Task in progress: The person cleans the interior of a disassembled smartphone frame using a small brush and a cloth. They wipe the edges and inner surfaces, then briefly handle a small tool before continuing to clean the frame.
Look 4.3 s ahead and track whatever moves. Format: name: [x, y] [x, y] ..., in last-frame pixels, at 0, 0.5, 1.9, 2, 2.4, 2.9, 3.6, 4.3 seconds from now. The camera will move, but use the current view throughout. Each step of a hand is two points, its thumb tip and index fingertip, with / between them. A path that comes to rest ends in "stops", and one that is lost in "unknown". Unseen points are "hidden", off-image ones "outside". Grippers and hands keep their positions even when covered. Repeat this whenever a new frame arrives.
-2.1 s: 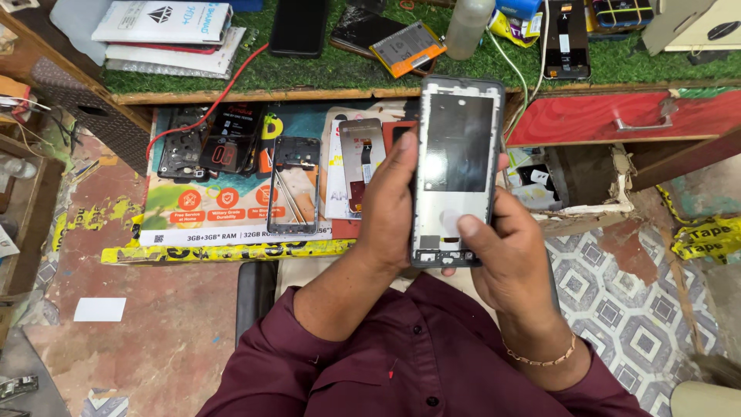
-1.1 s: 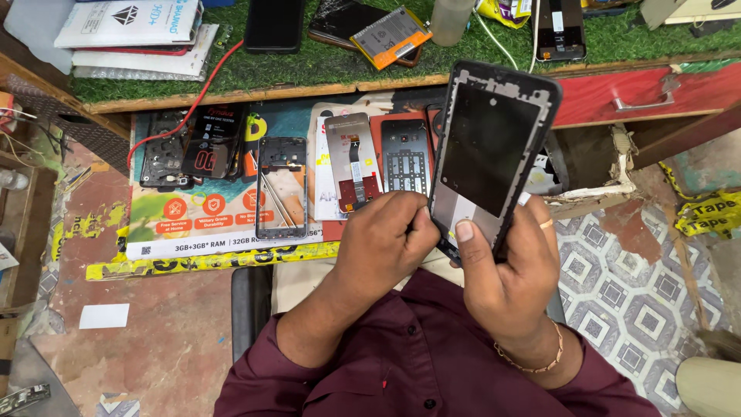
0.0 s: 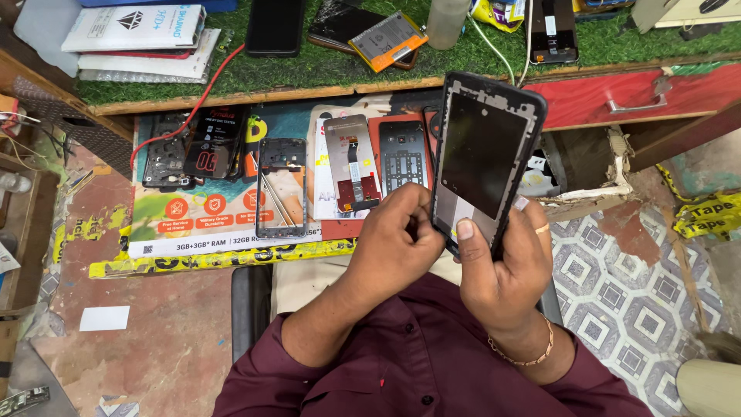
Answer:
black and silver phone frame: [485, 166] [453, 176] [477, 169] [490, 163] [475, 169] [490, 139] [441, 183] [456, 175]
left hand: [428, 223]/[424, 211] [421, 215]/[416, 211] [428, 219]/[425, 208] [428, 221]/[433, 200] [423, 183]/[411, 202] [435, 202]/[438, 162] [359, 165]/[401, 141] [374, 184]/[408, 163]
right hand: [464, 220]/[475, 205] [450, 225]/[459, 206] [459, 216]/[468, 197] [467, 212]/[480, 185] [454, 220]/[464, 190] [474, 190]/[465, 166] [464, 182]/[466, 164] [409, 191]/[415, 177]

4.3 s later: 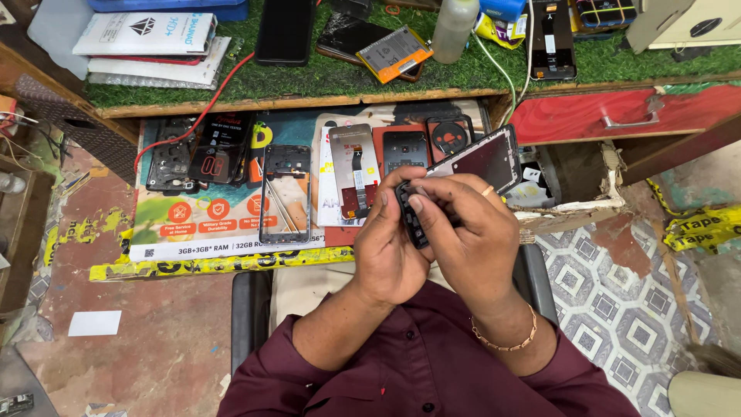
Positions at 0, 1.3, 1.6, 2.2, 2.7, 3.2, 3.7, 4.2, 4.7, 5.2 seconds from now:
black and silver phone frame: [461, 183] [475, 187] [471, 180] [474, 186] [475, 202] [462, 210] [431, 193] [480, 247] [346, 270] [357, 222]
left hand: [380, 190]/[414, 171] [395, 201]/[434, 175] [398, 200]/[429, 175] [393, 201]/[427, 177] [397, 197]/[430, 178] [391, 192]/[427, 185] [388, 176]/[412, 162] [450, 335]/[457, 291] [347, 254]/[341, 215] [304, 176]/[348, 164]
right hand: [416, 198]/[422, 184] [419, 209]/[424, 202] [417, 200]/[425, 195] [418, 210]/[419, 201] [422, 219]/[423, 211] [426, 257]/[411, 247] [452, 258]/[445, 263] [507, 164]/[501, 149] [444, 176]/[442, 165] [415, 203]/[409, 194]

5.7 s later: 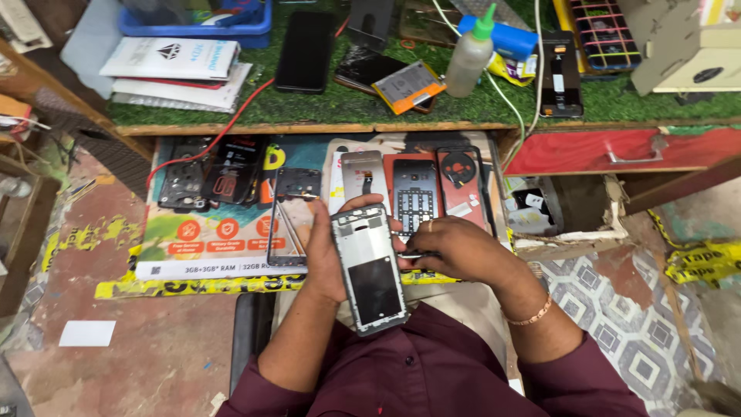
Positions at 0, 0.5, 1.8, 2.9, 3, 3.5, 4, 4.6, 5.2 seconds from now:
black and silver phone frame: [369, 269] [280, 253] [194, 326] [340, 261] [343, 260] [344, 260] [343, 263] [345, 260] [346, 258]
orange and grey phone battery: [409, 87] [409, 87] [409, 87] [379, 86] [378, 95] [390, 94] [406, 76] stops
cracked black phone: [364, 71] [364, 71] [364, 71] [364, 71] [351, 80] [356, 76] [358, 65] stops
small blue box: [505, 38] [505, 38] [505, 38] [505, 38] [505, 38] [505, 38] [505, 38] [516, 17] [471, 42]
left hand: [312, 203]/[378, 198] [195, 196]/[270, 181] [65, 279]/[116, 314] [304, 191]/[355, 194] [309, 189]/[357, 193] [309, 191]/[360, 194] [310, 193]/[360, 198] [313, 190]/[361, 196] [314, 189]/[364, 195]
right hand: [416, 267]/[414, 251] [460, 197]/[459, 186] [463, 226]/[461, 204] [378, 120]/[368, 48] [377, 124]/[364, 55] [379, 126]/[366, 62] [535, 5]/outside [520, 39]/[533, 8] [499, 28]/[498, 17]

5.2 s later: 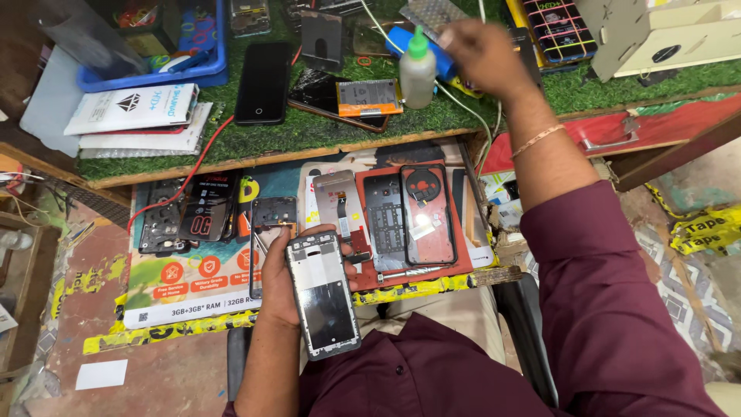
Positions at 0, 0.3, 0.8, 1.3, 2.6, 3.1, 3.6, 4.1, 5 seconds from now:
black and silver phone frame: [323, 294] [323, 296] [323, 296] [324, 290] [307, 302] [299, 292] [301, 286] [304, 288] [302, 296]
black phone display with flex cable: [527, 60] [510, 93] [528, 63] [541, 44] stops
black and pink plaid case: [560, 29] [560, 29] [545, 31] [581, 58] stops
grey bubble wrap sleeve: [435, 16] [435, 16] [435, 16] [445, 8] [448, 28] stops
translucent plastic cup: [83, 37] [83, 37] [83, 37] [83, 37] [83, 37] [83, 37] [83, 37] [83, 37] [112, 48]
left hand: [282, 230]/[333, 228] [283, 229]/[335, 228] [282, 229]/[332, 228] [283, 223]/[334, 223] [272, 232]/[318, 235] [267, 227]/[314, 228] [271, 224]/[315, 225] [270, 224]/[314, 224] [268, 230]/[309, 230]
right hand: [446, 45]/[444, 34] [494, 73]/[510, 53] outside [456, 51]/[470, 19] [304, 19]/[303, 23] [144, 79]/[143, 57] [156, 78]/[141, 66] [139, 59]/[125, 49] [106, 66]/[93, 45]

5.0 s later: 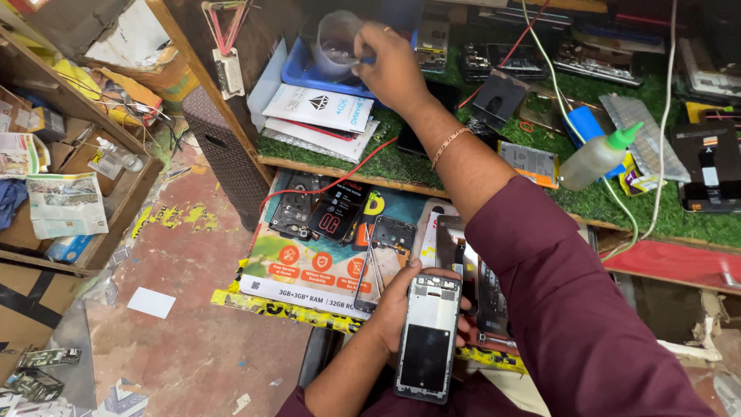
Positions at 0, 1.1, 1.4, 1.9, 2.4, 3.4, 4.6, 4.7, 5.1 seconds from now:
black and silver phone frame: [428, 337] [516, 313] [685, 299] [691, 319] [677, 328] [584, 361] outside outside [645, 407]
hollow black phone midframe: [383, 265] [383, 265] [383, 265] [419, 255] [441, 277] [568, 343] stops
metal tweezers: [374, 262] [374, 262] [374, 262] [409, 269] [423, 274] [595, 367] stops
left hand: [416, 259]/[457, 277] [490, 231]/[538, 243] [491, 249]/[473, 218] [436, 302]/[424, 262] [454, 296]/[423, 268] [567, 326]/[566, 281] outside/[678, 384] [660, 390]/[663, 367] [624, 349]/[629, 311]
right hand: [354, 68]/[360, 51] [531, 340]/[516, 321] [694, 331]/[684, 305] [704, 342]/[696, 317] [687, 350]/[679, 327] [602, 388]/[580, 361] outside outside outside/[646, 415]

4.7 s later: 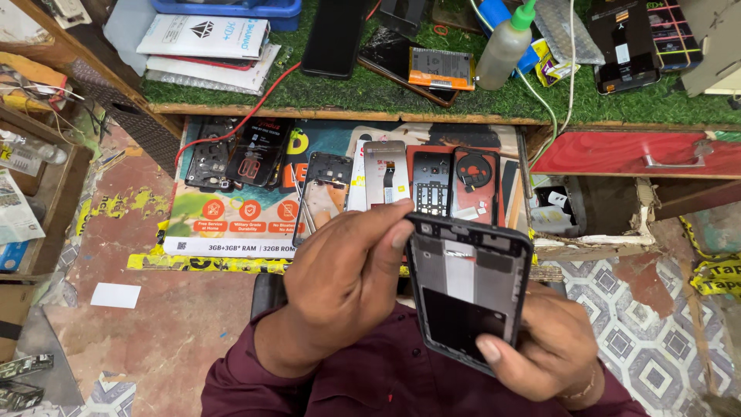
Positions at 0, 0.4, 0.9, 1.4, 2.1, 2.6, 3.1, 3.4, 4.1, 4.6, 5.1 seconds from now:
black and silver phone frame: [468, 294] [457, 259] [493, 250] [478, 237] [445, 213] [411, 222] [416, 253] [418, 257] [427, 251] [424, 233] [433, 184]
left hand: [409, 225]/[401, 200] [418, 205]/[416, 168] [427, 283]/[437, 153] [404, 281]/[412, 142] [415, 262]/[400, 127] [375, 227]/[409, 169] [374, 211]/[445, 208] [394, 225]/[448, 203] [413, 248]/[441, 212] [398, 237]/[428, 188] [395, 123]/[445, 156]
right hand: [492, 338]/[497, 304] [468, 296]/[479, 271] [512, 289]/[503, 255] [507, 275]/[492, 242] [469, 237]/[439, 199] [396, 251]/[427, 193] [411, 276]/[436, 195] [421, 275]/[428, 193] [406, 271]/[425, 220] [431, 258]/[459, 153] [443, 202]/[430, 158]

